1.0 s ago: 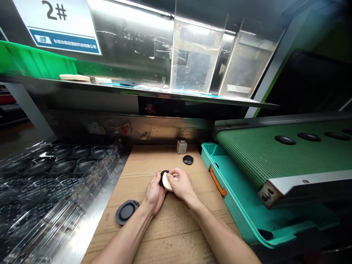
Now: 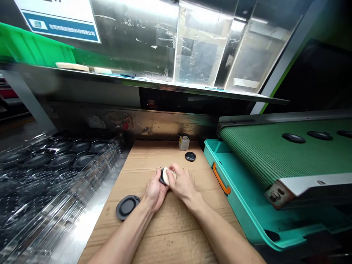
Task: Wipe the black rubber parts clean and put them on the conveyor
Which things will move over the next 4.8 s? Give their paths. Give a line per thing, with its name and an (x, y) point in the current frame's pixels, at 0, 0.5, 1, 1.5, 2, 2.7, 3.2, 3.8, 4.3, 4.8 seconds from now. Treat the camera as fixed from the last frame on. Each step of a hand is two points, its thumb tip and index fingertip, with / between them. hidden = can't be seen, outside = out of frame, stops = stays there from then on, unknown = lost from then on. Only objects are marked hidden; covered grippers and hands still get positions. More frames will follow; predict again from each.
black round rubber part: (163, 176) (163, 177) (166, 175) (165, 176) (163, 170) (167, 179) (170, 176) (169, 177) (150, 174) (124, 208)
cream half-round sponge: (166, 176) (165, 178) (185, 166) (184, 173) (188, 181) (188, 181) (188, 181) (188, 181) hidden hidden
small white cloth: (198, 195) (198, 195) (198, 195) (198, 195) (180, 187) (173, 175) (167, 187) (166, 182) (185, 172) (178, 203)
left hand: (161, 169)/(169, 167) (160, 170)/(168, 168) (160, 169)/(168, 169) (160, 169)/(168, 168) (172, 177)/(156, 156) (162, 170)/(172, 169) (167, 173)/(175, 173) (165, 173)/(173, 173) (146, 167)/(155, 168) (131, 206)/(131, 196)
right hand: (170, 171)/(170, 171) (169, 170)/(171, 171) (188, 160)/(188, 161) (187, 168)/(189, 170) (181, 188)/(184, 189) (172, 175)/(172, 175) (169, 182)/(170, 183) (169, 181)/(169, 182) (184, 172)/(184, 173) (182, 173)/(184, 180)

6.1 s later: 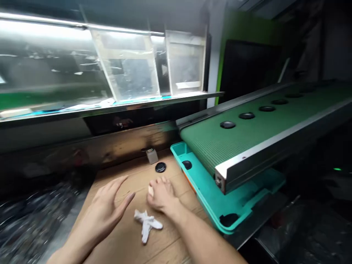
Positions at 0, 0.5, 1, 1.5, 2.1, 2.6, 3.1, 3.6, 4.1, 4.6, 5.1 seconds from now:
black round rubber part: (228, 125) (230, 124) (204, 134) (131, 205) (128, 204) (130, 200) (132, 199) (134, 197) (133, 201) (134, 203) (132, 204)
cream half-round sponge: (151, 191) (140, 194) (126, 198) (108, 203) (86, 218) (92, 211) (104, 206) (95, 225) (102, 227) (109, 208) (109, 209)
left hand: (133, 196)/(128, 178) (239, 126)/(235, 126) (204, 133)/(201, 128) (128, 195)/(131, 193) (121, 197)/(127, 189) (124, 198)/(129, 191) (122, 198)/(127, 192) (127, 196)/(133, 190) (127, 198)/(133, 192) stops

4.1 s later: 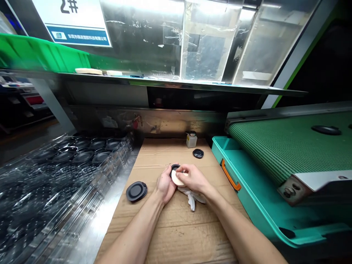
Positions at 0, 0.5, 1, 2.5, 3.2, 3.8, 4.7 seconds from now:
cream half-round sponge: (177, 178) (179, 167) (178, 168) (181, 171) (180, 181) (180, 176) (177, 169)
right hand: (181, 173)/(179, 173) (181, 166)/(181, 165) (180, 167)/(182, 166) (182, 168)/(181, 168) (180, 175)/(180, 176) (179, 168)/(179, 169) (180, 166)/(180, 163)

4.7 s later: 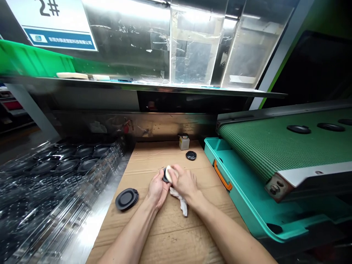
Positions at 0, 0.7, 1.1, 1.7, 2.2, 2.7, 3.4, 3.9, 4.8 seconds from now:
black round rubber part: (166, 175) (168, 174) (163, 172) (168, 172) (169, 177) (170, 178) (167, 174) (168, 166) (174, 172)
cream half-round sponge: (169, 174) (186, 168) (199, 176) (199, 176) (199, 176) (199, 176) (199, 176) hidden hidden
small white cloth: (181, 201) (181, 201) (179, 198) (169, 179) (170, 177) (174, 172) (184, 169) (183, 192) (183, 192)
left hand: (164, 170)/(169, 169) (163, 170)/(167, 168) (156, 169)/(162, 166) (164, 170)/(168, 167) (165, 171)/(170, 168) (166, 171)/(171, 168) (163, 169)/(166, 166) (165, 168)/(160, 159) (182, 183)/(163, 161)
right hand: (171, 170)/(172, 167) (186, 165)/(187, 163) (178, 198)/(178, 193) (167, 177)/(165, 177) (171, 179)/(171, 181) (175, 170)/(174, 171) (183, 168)/(184, 171) (183, 169)/(179, 168) (184, 170)/(176, 164)

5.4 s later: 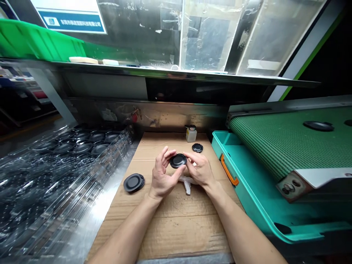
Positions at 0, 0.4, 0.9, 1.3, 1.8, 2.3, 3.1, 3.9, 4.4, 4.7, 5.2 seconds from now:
black round rubber part: (178, 161) (156, 149) stops
black round rubber part: (197, 147) (197, 147) (197, 147) (194, 148) (188, 144) (172, 164) stops
cream half-round sponge: hidden (197, 163) hidden hidden hidden (182, 159) (170, 167) (163, 169) (162, 168) (169, 159) (177, 158)
left hand: (182, 167)/(166, 147) (159, 140)/(155, 140) (204, 151)/(203, 142) (201, 155)/(199, 145) (194, 138)/(194, 142) (169, 158)/(175, 156) (168, 157)/(178, 160) (167, 157)/(174, 155) stops
right hand: (187, 160)/(183, 154) (192, 164)/(196, 160) (195, 166)/(198, 159) (195, 166)/(198, 159) (195, 167)/(198, 161) (182, 162)/(184, 151) (173, 173)/(169, 160) (169, 170)/(167, 162) (170, 167)/(166, 159) (171, 167)/(167, 159) (178, 161)/(180, 151)

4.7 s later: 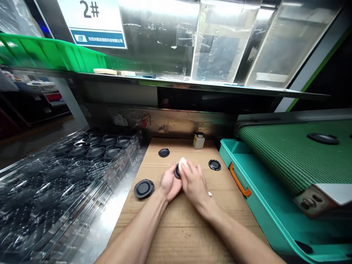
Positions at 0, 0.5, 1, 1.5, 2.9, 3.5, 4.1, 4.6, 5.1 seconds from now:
cream half-round sponge: (183, 165) (190, 165) (185, 175) (191, 176) (181, 173) (189, 161) (182, 170) (186, 175) (189, 176)
right hand: (182, 174)/(178, 165) (189, 167)/(191, 157) (187, 171)/(183, 169) (191, 174)/(186, 172) (187, 168)/(186, 163) (188, 166)/(190, 163) (188, 166)/(189, 162) (188, 170)/(186, 170) (192, 170)/(189, 170)

